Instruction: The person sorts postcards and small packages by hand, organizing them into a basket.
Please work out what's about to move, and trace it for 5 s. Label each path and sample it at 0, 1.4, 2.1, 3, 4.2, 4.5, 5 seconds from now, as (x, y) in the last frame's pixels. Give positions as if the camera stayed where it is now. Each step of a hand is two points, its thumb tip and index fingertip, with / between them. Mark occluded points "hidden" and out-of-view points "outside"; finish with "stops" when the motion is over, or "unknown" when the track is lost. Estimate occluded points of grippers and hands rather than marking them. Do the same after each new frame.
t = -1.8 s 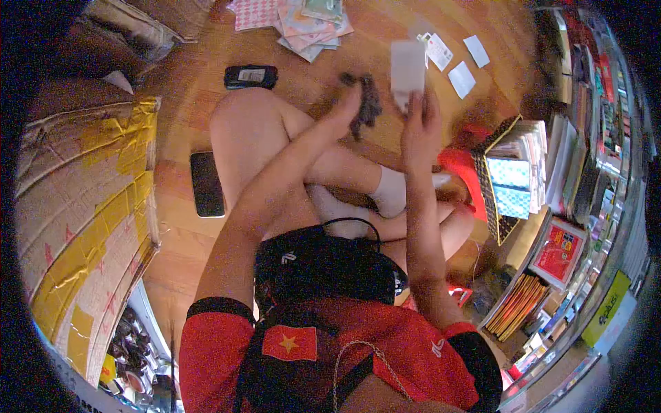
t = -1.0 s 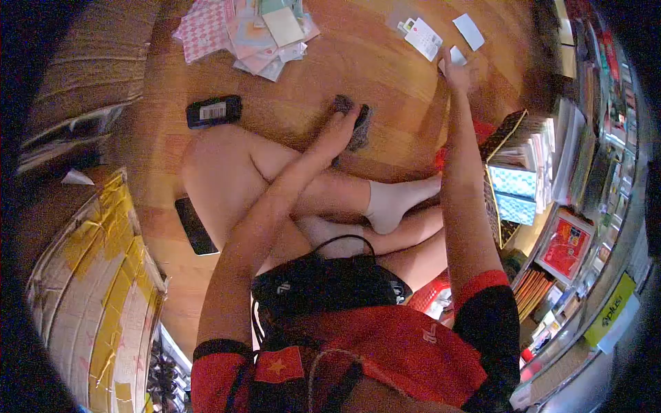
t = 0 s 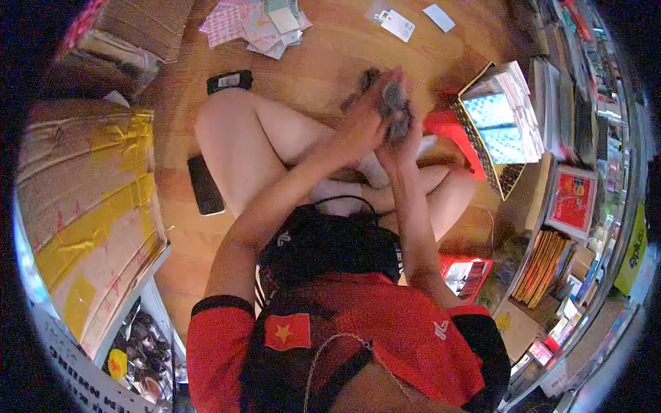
gray cleaning cloth: (393, 106) (443, 143) (432, 120) (419, 114) (435, 122) (444, 134) (374, 94)
orange-yellow notepad packet: (401, 103) hidden (402, 168) (412, 156) (439, 155) (426, 141) (404, 120)
left hand: (400, 112)/(405, 83) (434, 162)/(442, 138) (435, 128)/(415, 111) (423, 116)/(422, 90) (426, 128)/(425, 107) (445, 157)/(452, 122) (379, 104)/(394, 106)
right hand: (415, 103)/(392, 88) (450, 153)/(431, 127) (423, 154)/(407, 139) (432, 160)/(416, 136) (459, 160)/(432, 128) (457, 153)/(435, 124) (427, 137)/(434, 122)

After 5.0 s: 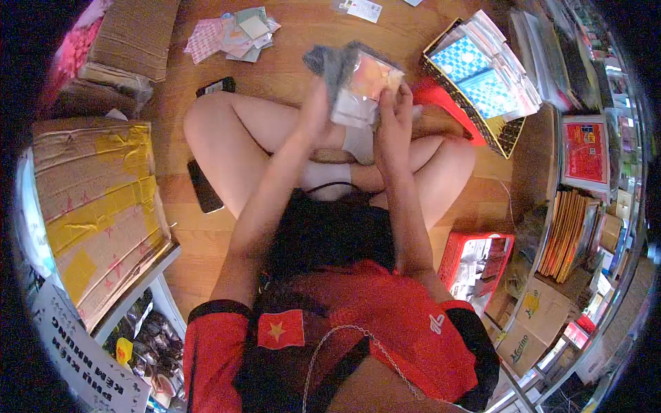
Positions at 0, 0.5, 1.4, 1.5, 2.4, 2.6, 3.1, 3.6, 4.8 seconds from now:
gray cleaning cloth: (326, 65) (376, 69) (367, 96) (358, 71) (327, 55) (319, 50) (326, 72) (328, 70) (317, 57)
orange-yellow notepad packet: (367, 85) (392, 108) (385, 75) (385, 62) (349, 70) (342, 72) outside (244, 32) (244, 32)
peach-print notepad packet: (413, 2) (413, 2) (413, 2) (413, 2) (413, 2) (413, 2) (413, 2) (413, 2) (400, 17)
left hand: (332, 73)/(350, 73) (375, 84)/(382, 54) (365, 113)/(387, 81) (350, 91)/(372, 56) (332, 77)/(350, 48) (319, 59)/(330, 31) (318, 71)/(322, 62) (319, 73)/(324, 62) (313, 54)/(309, 57)
right hand: (385, 91)/(395, 79) (414, 103)/(385, 86) (403, 82)/(373, 66) (392, 71)/(368, 59) (369, 49)/(337, 45) (349, 41)/(333, 45) (265, 5)/outside outside (394, 7)/(393, 8)

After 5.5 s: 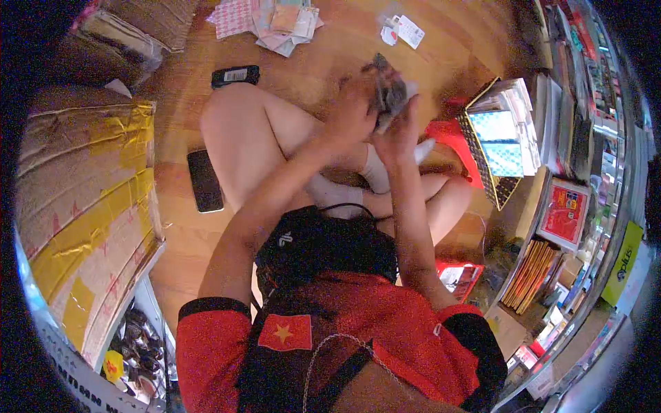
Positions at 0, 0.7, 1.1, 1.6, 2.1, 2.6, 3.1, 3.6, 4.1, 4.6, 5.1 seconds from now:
gray cleaning cloth: (388, 90) (402, 119) (400, 123) (400, 123) (407, 123) (416, 127) (412, 145) (413, 147) (386, 117) (439, 161) (435, 146)
peach-print notepad packet: (400, 102) (419, 110) (420, 110) (421, 116) (404, 114) (406, 105) (413, 115) (421, 122) (409, 139) (420, 143) (423, 156)
left hand: (377, 105)/(395, 74) (394, 146)/(423, 122) (391, 152)/(418, 131) (389, 151)/(418, 128) (393, 151)/(424, 133) (400, 157)/(435, 143) (394, 169)/(426, 157) (400, 175)/(427, 156) (388, 118)/(397, 103) (432, 165)/(458, 139) (426, 166)/(451, 142)
right hand: (419, 95)/(390, 75) (444, 119)/(413, 98) (453, 123)/(419, 100) (449, 124)/(412, 102) (440, 131)/(405, 112) (441, 133)/(416, 115) (444, 133)/(416, 117) (450, 139)/(424, 120) (438, 142)/(418, 126) (452, 160)/(443, 134) (460, 154)/(440, 128)

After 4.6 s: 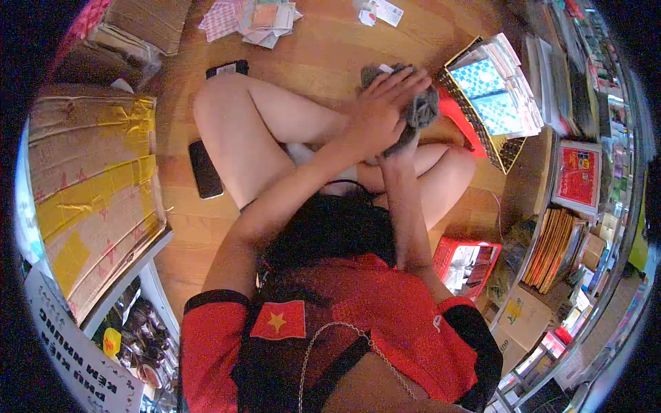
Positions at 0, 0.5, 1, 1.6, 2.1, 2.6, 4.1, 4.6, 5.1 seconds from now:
gray cleaning cloth: (411, 105) (407, 95) (389, 92) (378, 95) (369, 84) (345, 64) (343, 60) (348, 64) (368, 79)
peach-print notepad packet: (396, 97) (404, 113) (388, 118) (400, 85) (380, 72) (373, 66) (274, 18) stops
small clear bag with round pink item: (367, 17) (367, 17) (367, 17) (367, 17) (367, 17) (367, 17) (367, 30) (317, 51) (332, 64)
left hand: (406, 111)/(425, 79) (403, 116)/(423, 88) (374, 101)/(398, 71) (368, 126)/(392, 93) (363, 110)/(383, 80) (337, 64)/(343, 46) (333, 66)/(331, 65) (348, 81)/(358, 54) (356, 83)/(367, 59)
right hand: (429, 106)/(413, 81) (438, 101)/(412, 79) (419, 93)/(390, 76) (429, 80)/(395, 70) (420, 72)/(385, 61) (387, 41)/(373, 43) (362, 27)/(365, 18) (364, 48)/(346, 48) (379, 63)/(356, 63)

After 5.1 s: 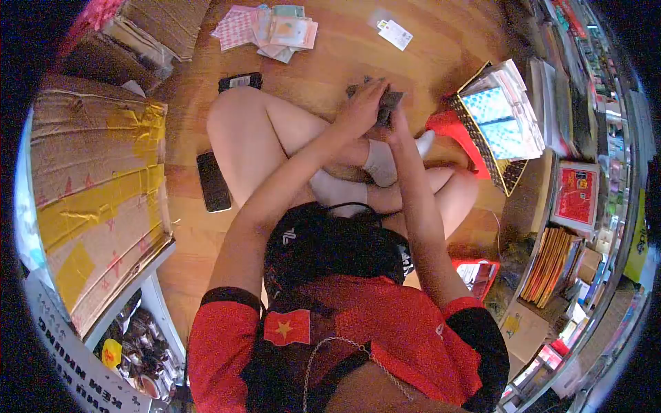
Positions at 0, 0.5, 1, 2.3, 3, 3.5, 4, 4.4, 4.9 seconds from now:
gray cleaning cloth: (383, 102) (402, 111) (363, 71) (343, 83) (375, 76) (375, 74) (396, 88) stops
small clear bag with round pink item: (348, 84) (358, 94) (340, 90) (358, 82) (349, 88) (348, 89) (351, 81) (348, 77) (346, 51)
left hand: (372, 105)/(384, 82) (357, 100)/(369, 84) (323, 94)/(326, 93) (327, 88)/(324, 80) (328, 88)/(326, 83) (330, 89)/(326, 83) (332, 79)/(329, 75) (339, 86)/(342, 80) (408, 115)/(410, 103)
right hand: (395, 87)/(372, 85) (405, 109)/(408, 104) (352, 81)/(362, 70) (343, 102)/(340, 84) (366, 92)/(366, 74) (366, 94)/(362, 74) (389, 99)/(389, 82) (388, 105)/(390, 88) (384, 105)/(390, 89)

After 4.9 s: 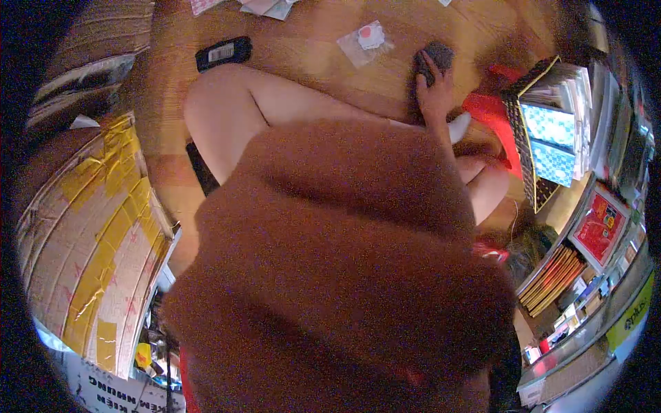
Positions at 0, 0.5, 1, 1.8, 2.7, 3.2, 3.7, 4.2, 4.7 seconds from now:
gray cleaning cloth: (434, 61) (365, 40) (405, 30) (417, 27) (435, 41) (435, 41) (435, 43) (385, 11) (357, 14)
small clear bag with round pink item: (366, 41) (365, 41) (364, 40) (365, 39) outside outside stops
white-backed pink card package: (445, 2) (445, 2) (445, 2) (445, 2) (445, 2) outside outside (358, 6) (360, 6)
left hand: (454, 196)/(463, 161) (344, 47)/(335, 24) (349, 45)/(339, 26) (345, 51)/(337, 28) outside outside outside (342, 17)/(375, 6) outside
right hand: (416, 76)/(426, 56) (362, 62)/(350, 40) (392, 51)/(388, 25) (411, 44)/(407, 24) (420, 50)/(427, 32) (419, 50)/(426, 31) (419, 49)/(427, 33) (378, 40)/(373, 6) (340, 42)/(335, 5)

